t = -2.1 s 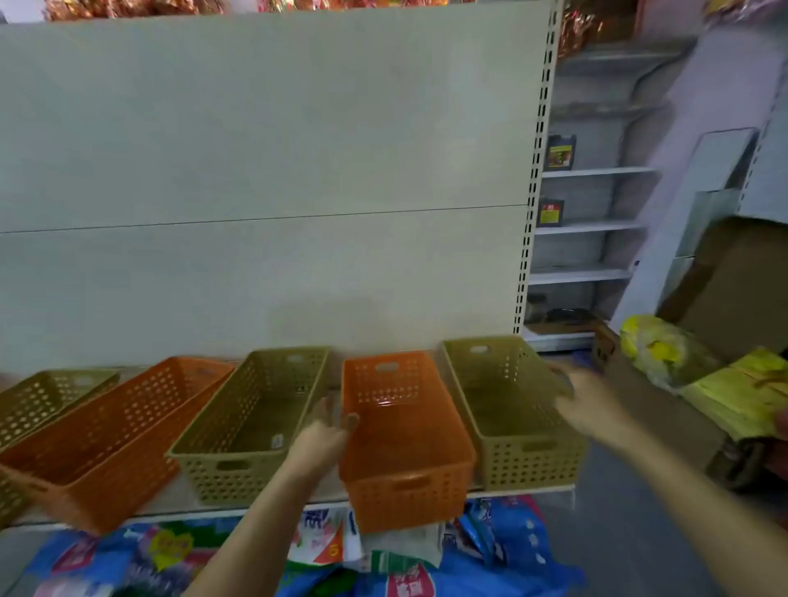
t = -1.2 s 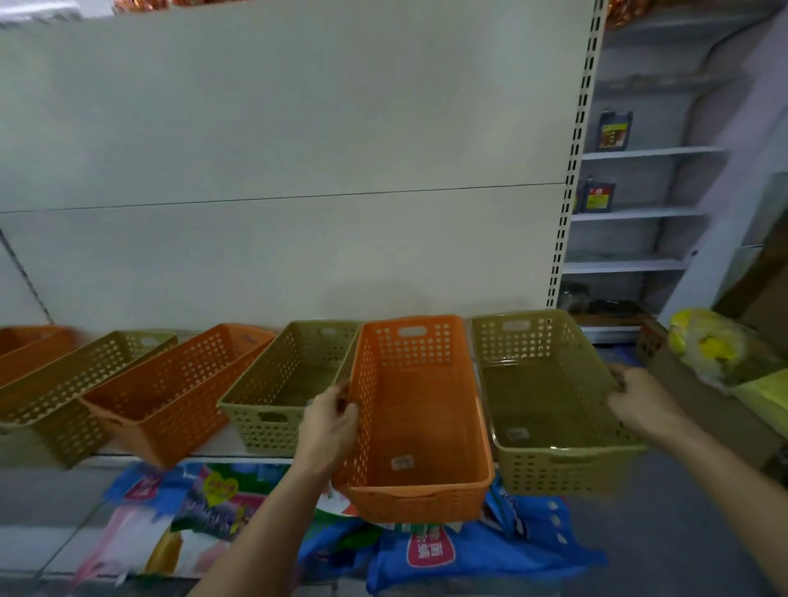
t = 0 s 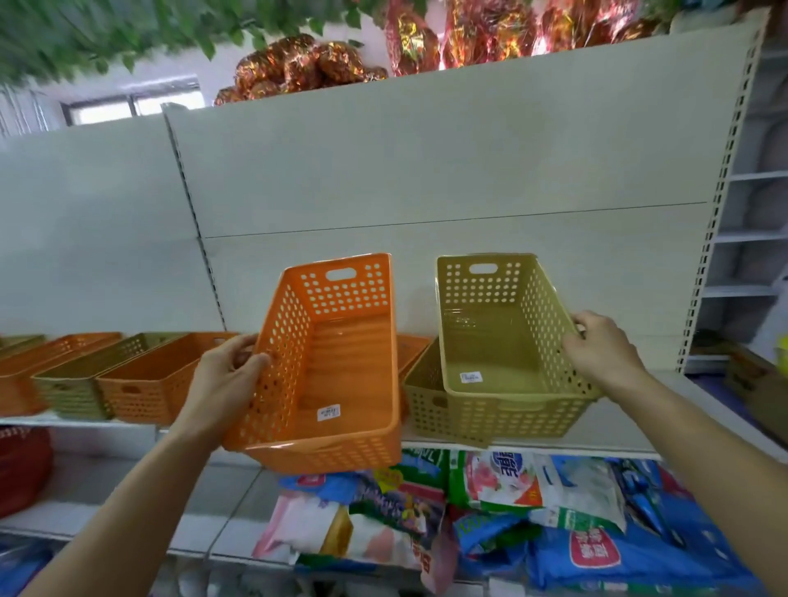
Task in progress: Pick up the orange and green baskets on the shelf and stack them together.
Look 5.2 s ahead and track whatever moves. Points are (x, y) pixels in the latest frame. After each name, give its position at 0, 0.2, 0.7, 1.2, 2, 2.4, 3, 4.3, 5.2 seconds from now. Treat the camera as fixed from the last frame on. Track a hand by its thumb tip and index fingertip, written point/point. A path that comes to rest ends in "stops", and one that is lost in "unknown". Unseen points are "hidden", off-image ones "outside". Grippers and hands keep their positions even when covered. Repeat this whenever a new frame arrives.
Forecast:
green perforated basket: (507, 345) (486, 317) (478, 332) (498, 368) (512, 373) stops
orange perforated basket: (330, 363) (308, 323) (326, 302) (356, 326) (349, 346) (368, 371) (362, 392) stops
green perforated basket: (267, 396) (267, 396) (267, 396) (267, 396) (267, 396) (267, 396) (267, 396) (257, 384) (261, 337)
orange perforated basket: (158, 377) (158, 377) (158, 377) (158, 377) (158, 377) (158, 377) (158, 377) (192, 381) (223, 351)
left hand: (269, 350)/(267, 328) (256, 311)/(252, 295) (281, 290)/(278, 280) (315, 303)/(316, 298) (325, 322)/(335, 318) (338, 356)/(348, 355) (222, 369)/(227, 353) (133, 364)/(146, 363) (125, 345)/(140, 323)
right hand: (568, 335)/(560, 327) (538, 312)/(535, 310) (512, 341)/(517, 338) (528, 351)/(526, 341) (337, 371)/(343, 378) (369, 390)/(371, 391) (253, 380)/(265, 355) (280, 382)/(286, 383) (305, 326)/(314, 304)

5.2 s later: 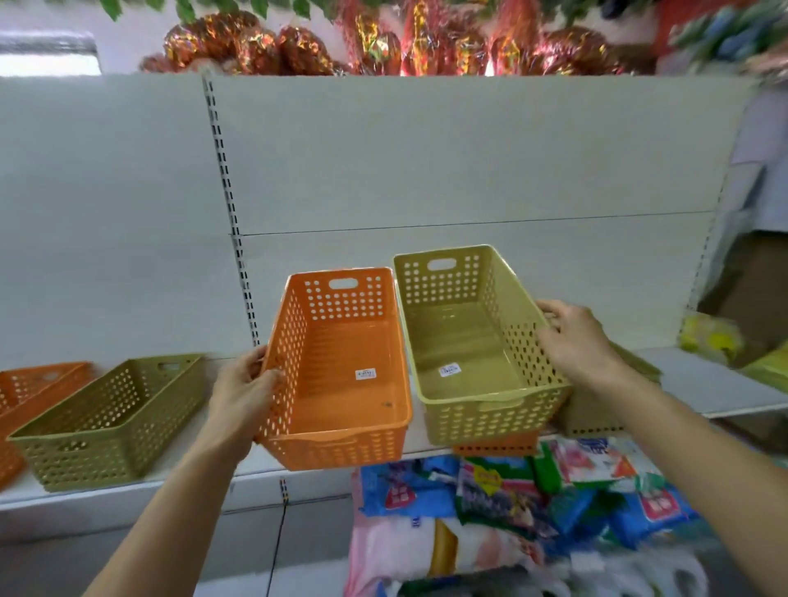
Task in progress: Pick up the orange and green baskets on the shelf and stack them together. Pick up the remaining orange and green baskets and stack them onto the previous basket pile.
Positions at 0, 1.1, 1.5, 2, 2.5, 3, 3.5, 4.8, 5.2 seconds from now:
green perforated basket: (478, 342) (601, 316) (592, 334) (594, 353) (594, 368) stops
orange perforated basket: (341, 367) (480, 338) (478, 363) (488, 364) (479, 357) stops
green perforated basket: (113, 418) (113, 418) (113, 418) (113, 418) (113, 418) (113, 418) (113, 418) (123, 413) (140, 403)
orange perforated basket: (27, 400) (27, 400) (27, 400) (27, 400) (27, 400) (27, 400) (27, 400) outside (17, 404)
left hand: (279, 370)/(278, 340) (458, 319)/(462, 314) (456, 354)/(467, 351) (500, 371)/(470, 370) (538, 491)/(496, 470) outside/(160, 581) outside outside outside
right hand: (540, 326)/(525, 302) (654, 307)/(647, 293) (640, 323)/(626, 313) (638, 353)/(635, 339) (580, 479)/(556, 441) (264, 558)/(258, 514) (82, 449)/(95, 421) (138, 397)/(153, 382) (150, 399)/(166, 372)

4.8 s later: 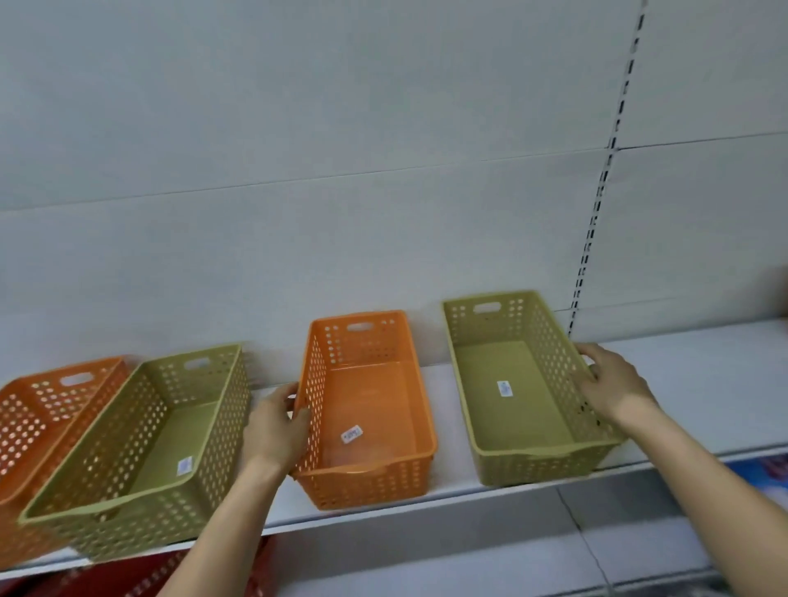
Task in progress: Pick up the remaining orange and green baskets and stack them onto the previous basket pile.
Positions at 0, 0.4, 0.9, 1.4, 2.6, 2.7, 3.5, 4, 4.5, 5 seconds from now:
green perforated basket: (523, 388) (609, 381) outside outside outside outside outside stops
orange perforated basket: (364, 409) (440, 383) (775, 403) outside outside outside outside stops
left hand: (308, 404)/(313, 386) (384, 379)/(381, 356) (751, 400)/(711, 368) outside outside outside outside outside outside outside
right hand: (573, 371)/(565, 350) (690, 380)/(671, 342) outside outside outside outside outside outside outside (450, 585)/(412, 555)

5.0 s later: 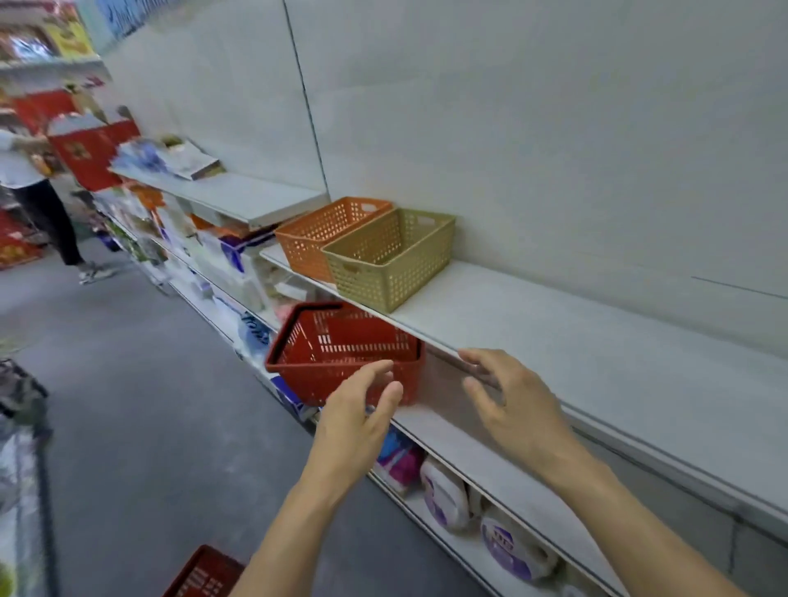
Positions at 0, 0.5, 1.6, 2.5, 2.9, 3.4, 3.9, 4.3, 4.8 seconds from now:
green perforated basket: (390, 256) (390, 256) (411, 252) outside hidden hidden hidden hidden hidden
orange perforated basket: (326, 235) (326, 235) (355, 232) (681, 397) outside hidden hidden hidden hidden
left hand: (398, 383)/(397, 362) (320, 240)/(326, 230) (323, 211)/(334, 206) (591, 322)/(619, 308) outside unknown
right hand: (466, 380)/(456, 352) (399, 245)/(406, 234) (423, 256)/(439, 238) unknown

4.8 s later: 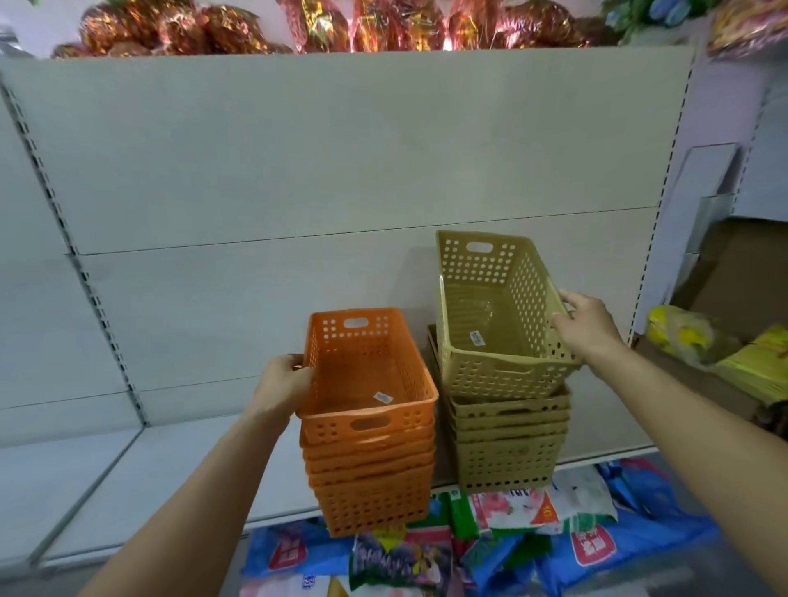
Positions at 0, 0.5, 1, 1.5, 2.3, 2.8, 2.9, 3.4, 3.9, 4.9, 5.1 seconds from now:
green perforated basket: (507, 433) (507, 433) (507, 433) (515, 420) (453, 384) (453, 384) (453, 384) (453, 384) (453, 384) (575, 372) (613, 359)
orange perforated basket: (369, 469) (369, 469) (372, 456) (365, 445) (363, 453) (339, 376) (349, 351) (453, 276) (477, 336) (589, 320) (622, 309)
green perforated basket: (506, 464) (506, 464) (506, 464) (513, 452) (457, 431) (457, 431) (457, 431) (457, 431) (457, 431) (572, 398) (610, 386)
orange perforated basket: (373, 502) (373, 502) (374, 498) (349, 481) (359, 491) (336, 415) (347, 390) (450, 311) (476, 351) (587, 333) (620, 322)
green perforated basket: (507, 420) (507, 420) (507, 420) (516, 406) (452, 375) (452, 375) (452, 375) (452, 375) (452, 375) (578, 364) (615, 351)
orange perforated basket: (368, 455) (368, 455) (372, 443) (365, 431) (358, 441) (328, 365) (338, 339) (448, 263) (477, 325) (591, 311) (625, 300)
green perforated basket: (505, 404) (505, 404) (505, 404) (518, 393) (451, 365) (451, 365) (451, 365) (451, 365) (451, 365) (579, 354) (617, 341)
orange perforated basket: (368, 441) (368, 441) (371, 428) (367, 416) (357, 429) (325, 351) (335, 325) (447, 249) (479, 314) (594, 301) (628, 290)
green perforated basket: (502, 316) (502, 331) (496, 361) (519, 361) (445, 351) (445, 351) (445, 351) (445, 351) (445, 351) (581, 342) (619, 330)
orange perforated basket: (366, 373) (364, 384) (366, 388) (374, 399) (318, 399) (272, 318) (286, 290) (424, 209) (469, 282) (597, 273) (635, 263)
left hand: (313, 363)/(319, 360) (311, 398)/(319, 375) (348, 435)/(337, 444) (463, 448)/(451, 425) (288, 426)/(276, 389) (261, 336)/(251, 304) (271, 310)/(267, 277) (394, 233)/(381, 209) (439, 284)/(434, 269) (612, 355)/(558, 314) (649, 342)/(587, 306)
right hand: (553, 312)/(554, 289) (546, 314)/(552, 299) (461, 396)/(456, 388) (536, 412)/(531, 383) (396, 466)/(434, 429) (364, 394)/(399, 353) (370, 357)/(412, 321) (489, 273)/(544, 227) (516, 342)/(550, 316) (632, 313)/(663, 279) (670, 304)/(699, 269)

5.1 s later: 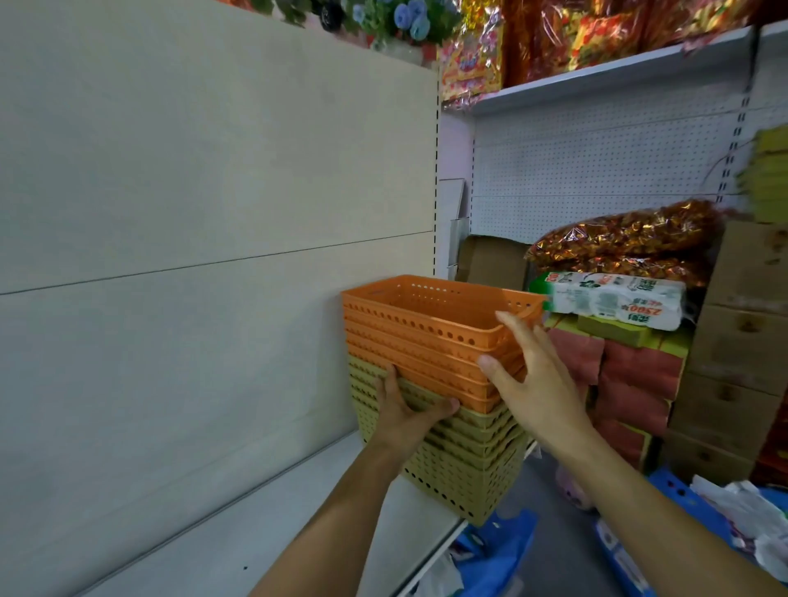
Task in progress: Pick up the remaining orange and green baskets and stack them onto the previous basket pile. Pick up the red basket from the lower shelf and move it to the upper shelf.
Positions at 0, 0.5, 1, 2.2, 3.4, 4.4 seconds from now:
green perforated basket: (437, 437) (478, 402) (497, 410) hidden hidden hidden
orange perforated basket: (433, 364) (477, 342) (493, 351) hidden hidden hidden
green perforated basket: (440, 471) (481, 431) (499, 439) hidden hidden hidden
orange perforated basket: (433, 379) (476, 356) (495, 367) hidden hidden hidden
green perforated basket: (437, 425) (477, 393) (496, 400) hidden hidden hidden
orange perforated basket: (435, 353) (476, 332) (492, 341) hidden hidden hidden
green perforated basket: (437, 412) (478, 383) (496, 391) hidden hidden hidden
orange perforated basket: (436, 341) (478, 321) (492, 330) hidden hidden hidden
green perforated basket: (437, 399) (478, 373) (495, 381) hidden hidden hidden
orange perforated basket: (440, 309) (480, 294) (491, 307) hidden hidden hidden
left hand: (468, 401)/(392, 356) (481, 375)/(419, 335) (432, 468)/(391, 423) unknown
right hand: (483, 353)/(499, 306) (499, 336)/(512, 293) (477, 463)/(466, 417) unknown

